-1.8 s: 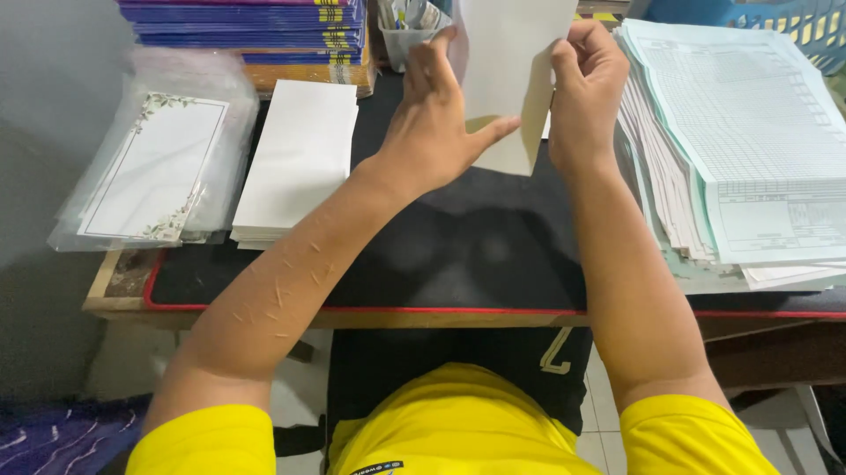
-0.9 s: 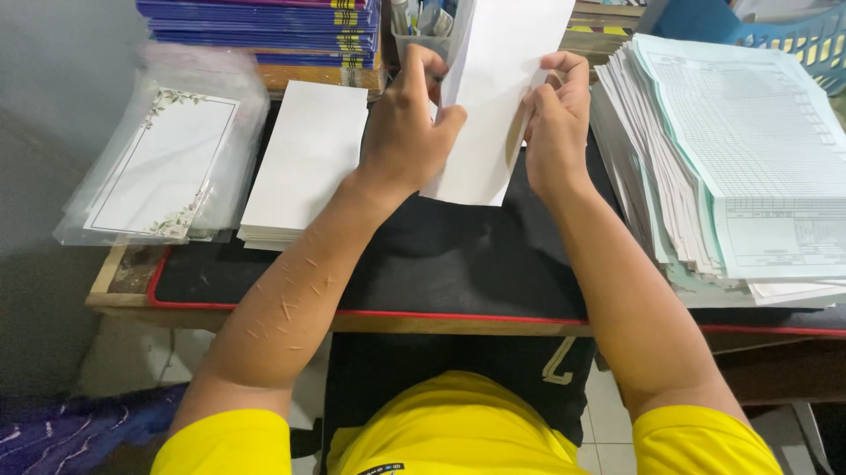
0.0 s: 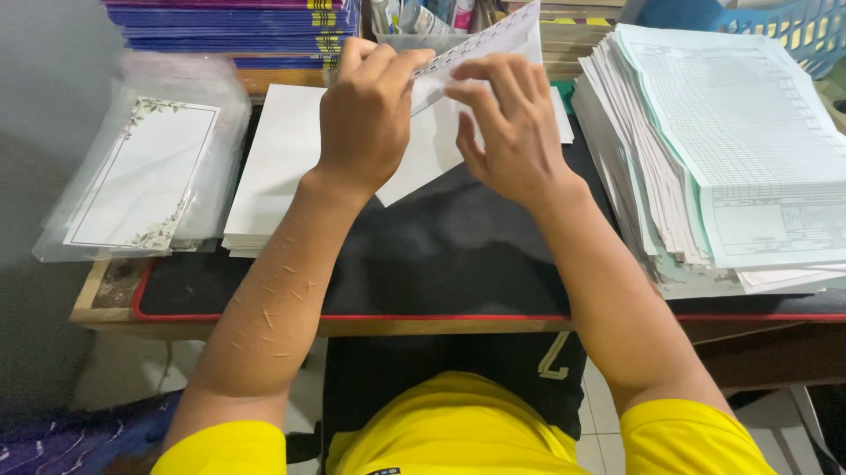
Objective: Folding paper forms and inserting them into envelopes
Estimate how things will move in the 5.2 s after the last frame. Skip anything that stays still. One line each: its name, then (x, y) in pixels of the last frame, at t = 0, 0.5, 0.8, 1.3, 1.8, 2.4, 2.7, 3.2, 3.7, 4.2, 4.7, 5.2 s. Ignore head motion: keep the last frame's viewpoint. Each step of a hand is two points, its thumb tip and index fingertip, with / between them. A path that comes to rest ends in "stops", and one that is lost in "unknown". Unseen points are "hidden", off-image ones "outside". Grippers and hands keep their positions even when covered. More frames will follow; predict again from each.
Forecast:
white envelope: (447, 112) (451, 125) (447, 112) (446, 110) (342, 25) (403, 71) (458, 63) (413, 47) (407, 119) (284, 150) (289, 156) (289, 158)
pale green paper form: hidden hidden (439, 113) (506, 35) (504, 181) (493, 198) stops
left hand: (403, 73)/(427, 52) (420, 96)/(437, 65) (413, 52)/(383, 1) (410, 111)/(407, 57) (289, 24)/outside (365, 54)/(338, 17) (419, 80)/(412, 67) (377, 34)/(377, 21) (362, 90)/(363, 70) (246, 136)/(249, 110) (264, 164)/(258, 120) (301, 118)/(263, 85)
right hand: (466, 108)/(454, 92) (445, 153)/(452, 146) (452, 128)/(478, 132) (584, 25)/(560, 55) (492, 143)/(504, 146) (504, 61)/(484, 114) (500, 72)/(530, 51) (455, 125)/(492, 117) (433, 136)/(466, 134) (427, 138)/(443, 99) (410, 151)/(422, 135) (347, 127)/(376, 109)

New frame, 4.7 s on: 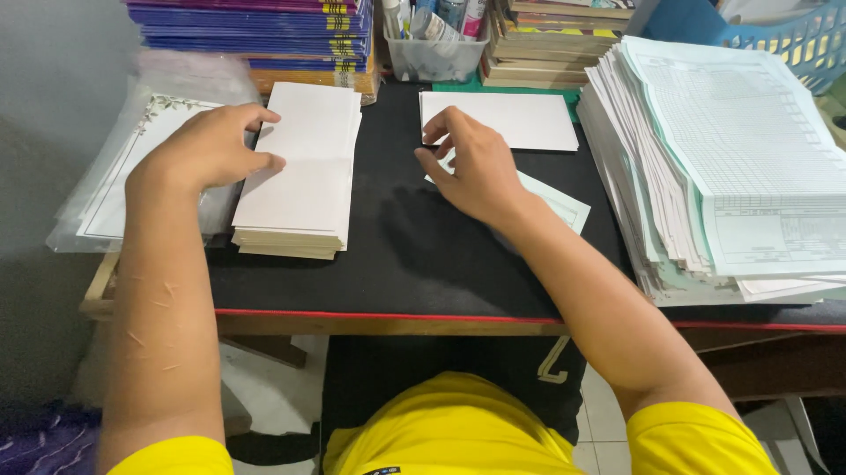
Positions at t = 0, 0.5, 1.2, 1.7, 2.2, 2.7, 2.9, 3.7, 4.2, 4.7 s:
white envelope: (301, 156) (307, 160) (301, 161) (300, 162) (297, 166) (299, 165) (301, 165) (318, 162) (308, 163) (309, 168)
left hand: (277, 163)/(273, 121) (315, 119)/(278, 87) (299, 98)/(270, 77) (294, 79)/(284, 69) (305, 92)/(297, 85) (307, 93)/(299, 85) (307, 92)/(299, 84) (288, 82)/(262, 73) (297, 95)/(271, 87) (289, 90)/(249, 74)
right hand: (421, 154)/(433, 138) (360, 130)/(387, 113) (359, 132)/(371, 98) (302, 261)/(295, 188) (298, 261)/(297, 206) (298, 248)/(302, 195) (299, 249)/(304, 197) (364, 144)/(377, 122) (380, 132)/(371, 121) (367, 184)/(389, 140)

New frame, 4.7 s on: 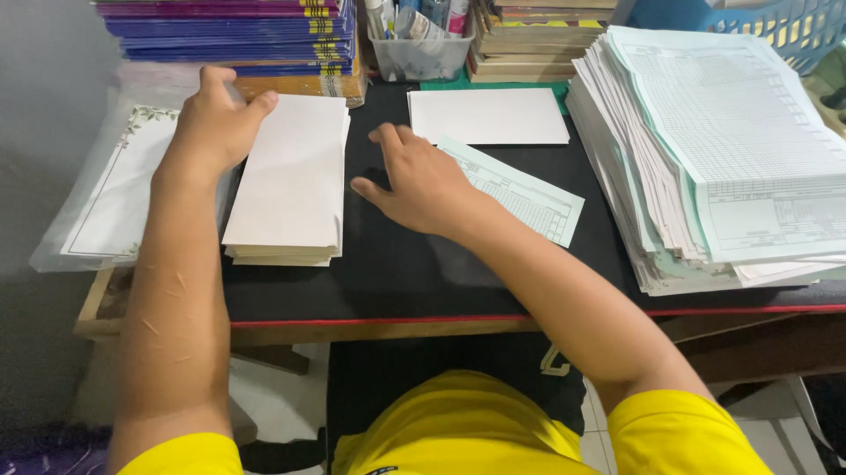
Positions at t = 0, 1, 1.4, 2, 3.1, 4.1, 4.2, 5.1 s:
pale green paper form: hidden (493, 174) (498, 102) (456, 98) (414, 76) (455, 74) (449, 86) (436, 173)
left hand: (271, 93)/(230, 79) (464, 115)/(422, 58) (445, 87)/(427, 52) outside (294, 29)/outside (285, 24)/(274, 10) (263, 5)/(254, 6) (397, 83)/(405, 50)
right hand: (356, 185)/(376, 139) (471, 141)/(489, 146) (561, 50)/(572, 97) (602, 55)/(581, 62) (526, 75)/(530, 53) (610, 56)/(605, 54) (609, 60)/(602, 54) (528, 68)/(548, 72)

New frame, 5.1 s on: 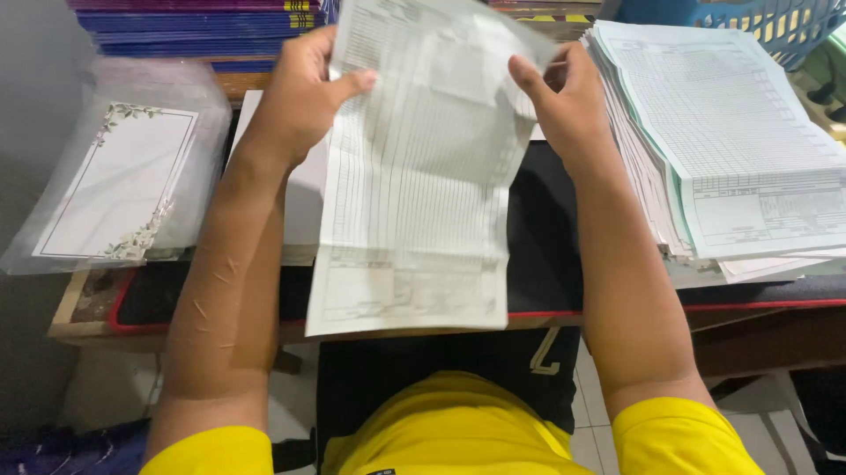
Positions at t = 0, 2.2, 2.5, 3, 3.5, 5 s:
pale green paper form: (420, 172) (728, 112) (715, 108) (732, 28) stops
white envelope: (465, 112) (465, 112) (465, 112) (465, 112) (465, 112) (478, 38)
left hand: (379, 79)/(386, 46) (374, 66)/(372, 61) (385, 71)/(383, 67) (391, 76)/(387, 76) (398, 98)/(389, 86) (449, 117)/(414, 51)
right hand: (512, 64)/(533, 68) (758, 35)/(777, 12) (666, 125)/(687, 76) (689, 85)/(725, 18) (490, 42)/(525, 2) (512, 43)/(527, 51)

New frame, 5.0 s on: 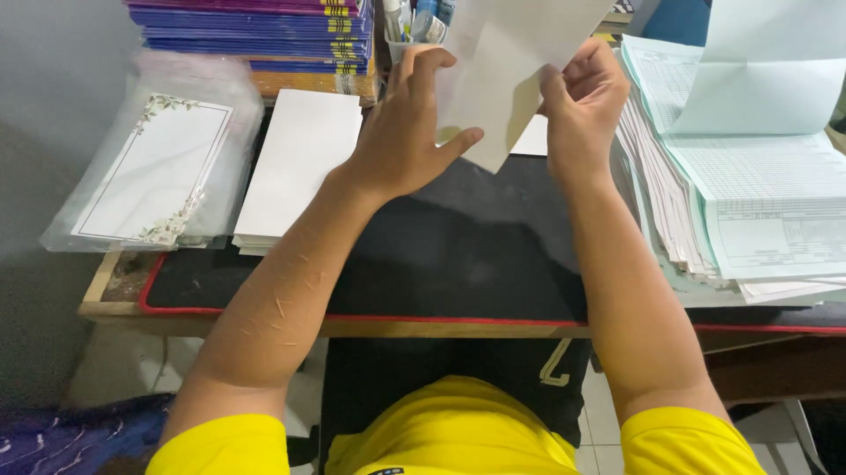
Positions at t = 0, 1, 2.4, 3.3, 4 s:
white envelope: (513, 59) (466, 103) (475, 124) (465, 128) (487, 176)
left hand: (479, 132)/(451, 68) (436, 77)/(450, 61) (448, 121)/(444, 98) (431, 110)/(436, 101) (430, 142)/(445, 142)
right hand: (546, 65)/(560, 74) (479, 113)/(472, 95) (466, 151)/(458, 148) (445, 152)/(476, 163) (661, 105)/(637, 116)

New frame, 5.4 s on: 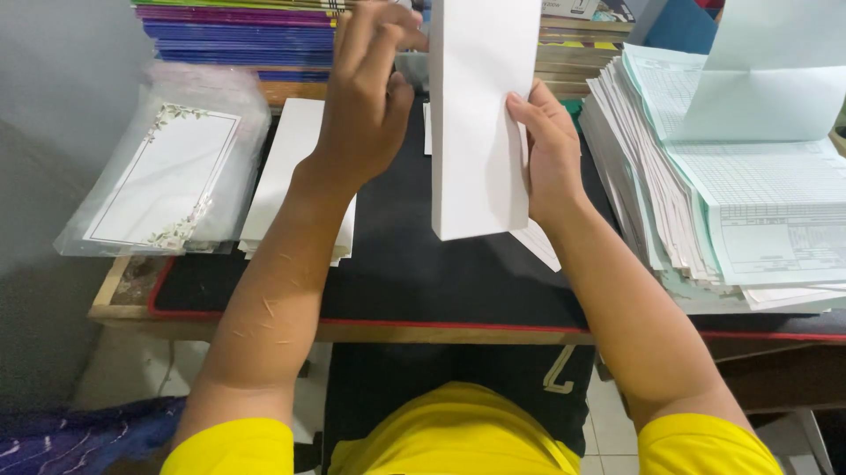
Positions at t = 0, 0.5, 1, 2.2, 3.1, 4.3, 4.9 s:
white envelope: (481, 112) (476, 95) (374, 119) (311, 167) stops
left hand: (400, 70)/(419, 45) (436, 86)/(428, 44) (352, 94)/(361, 60) (302, 97)/(279, 81) (294, 91)/(286, 80) (276, 88)/(283, 79) (264, 70)/(265, 70)
right hand: (511, 100)/(499, 94) (511, 94)/(509, 82) (453, 137)/(453, 125) (354, 143)/(386, 110) (314, 233)/(313, 152) (343, 174)/(375, 154) (339, 174)/(377, 122)

